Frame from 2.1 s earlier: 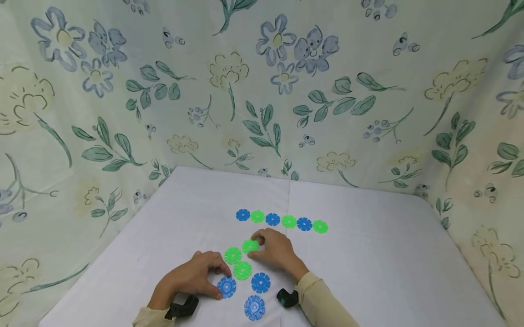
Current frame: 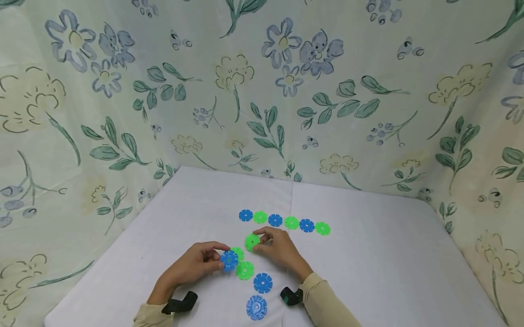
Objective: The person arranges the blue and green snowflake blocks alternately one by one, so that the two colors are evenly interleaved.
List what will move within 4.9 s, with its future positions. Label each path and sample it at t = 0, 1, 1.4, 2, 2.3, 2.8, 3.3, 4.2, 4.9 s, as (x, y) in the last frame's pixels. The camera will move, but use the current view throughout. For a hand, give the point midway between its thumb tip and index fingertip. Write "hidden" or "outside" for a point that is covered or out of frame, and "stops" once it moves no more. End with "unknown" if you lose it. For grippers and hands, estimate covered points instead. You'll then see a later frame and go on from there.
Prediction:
blue snowflake block: (229, 261) (229, 220) (234, 216) (239, 221) (239, 224) (239, 226) stops
green snowflake block: (252, 243) (260, 226) (259, 224) (256, 229) stops
left hand: (231, 259) (231, 220) (236, 217) (240, 222) (241, 224) (241, 227) stops
right hand: (256, 243) (265, 226) (263, 224) (261, 227) (261, 229) (261, 231) stops

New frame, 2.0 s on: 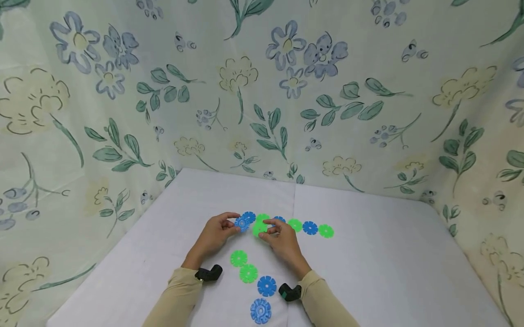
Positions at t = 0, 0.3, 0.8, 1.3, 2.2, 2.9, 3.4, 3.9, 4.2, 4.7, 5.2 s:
right hand: (264, 229) (265, 231) (264, 233) (264, 235) (264, 235) (264, 235) (262, 236) (265, 237) (268, 242) (271, 255) (271, 265)

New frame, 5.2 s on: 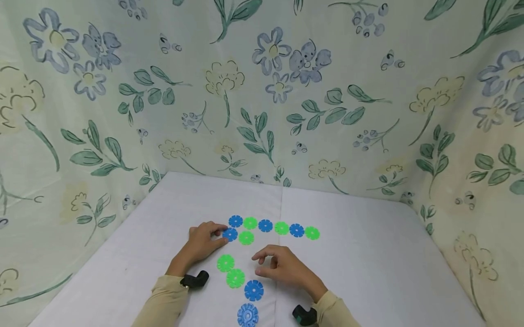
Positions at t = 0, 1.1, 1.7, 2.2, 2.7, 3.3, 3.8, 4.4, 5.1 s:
blue snowflake block: (254, 291) (254, 291) (254, 290) (253, 290) (253, 290) (252, 291) (253, 291) (254, 279) (254, 267)
right hand: (258, 268) (256, 289) (257, 292) (257, 293) (257, 292) (257, 293) (258, 293) (259, 281) (259, 269)

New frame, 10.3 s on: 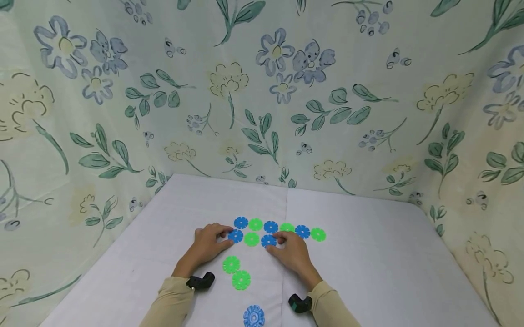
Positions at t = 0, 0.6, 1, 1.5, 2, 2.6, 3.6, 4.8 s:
right hand: (273, 243) (273, 242) (269, 242) (264, 243) (253, 253) (246, 261) (242, 275) (243, 283)

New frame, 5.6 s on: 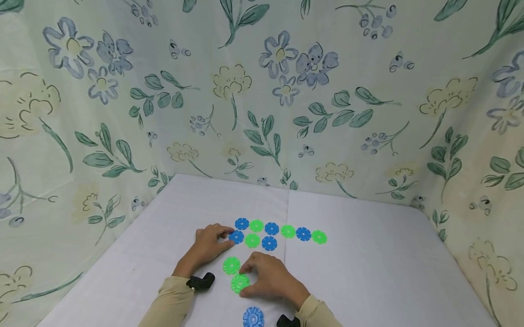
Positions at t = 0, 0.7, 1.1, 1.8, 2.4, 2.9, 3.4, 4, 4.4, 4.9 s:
green snowflake block: (240, 283) (241, 284) (241, 284) (241, 283) (251, 266) (268, 249) (275, 244) (284, 243) stops
right hand: (243, 287) (243, 286) (244, 286) (243, 285) (254, 269) (270, 253) (279, 248) (288, 246) stops

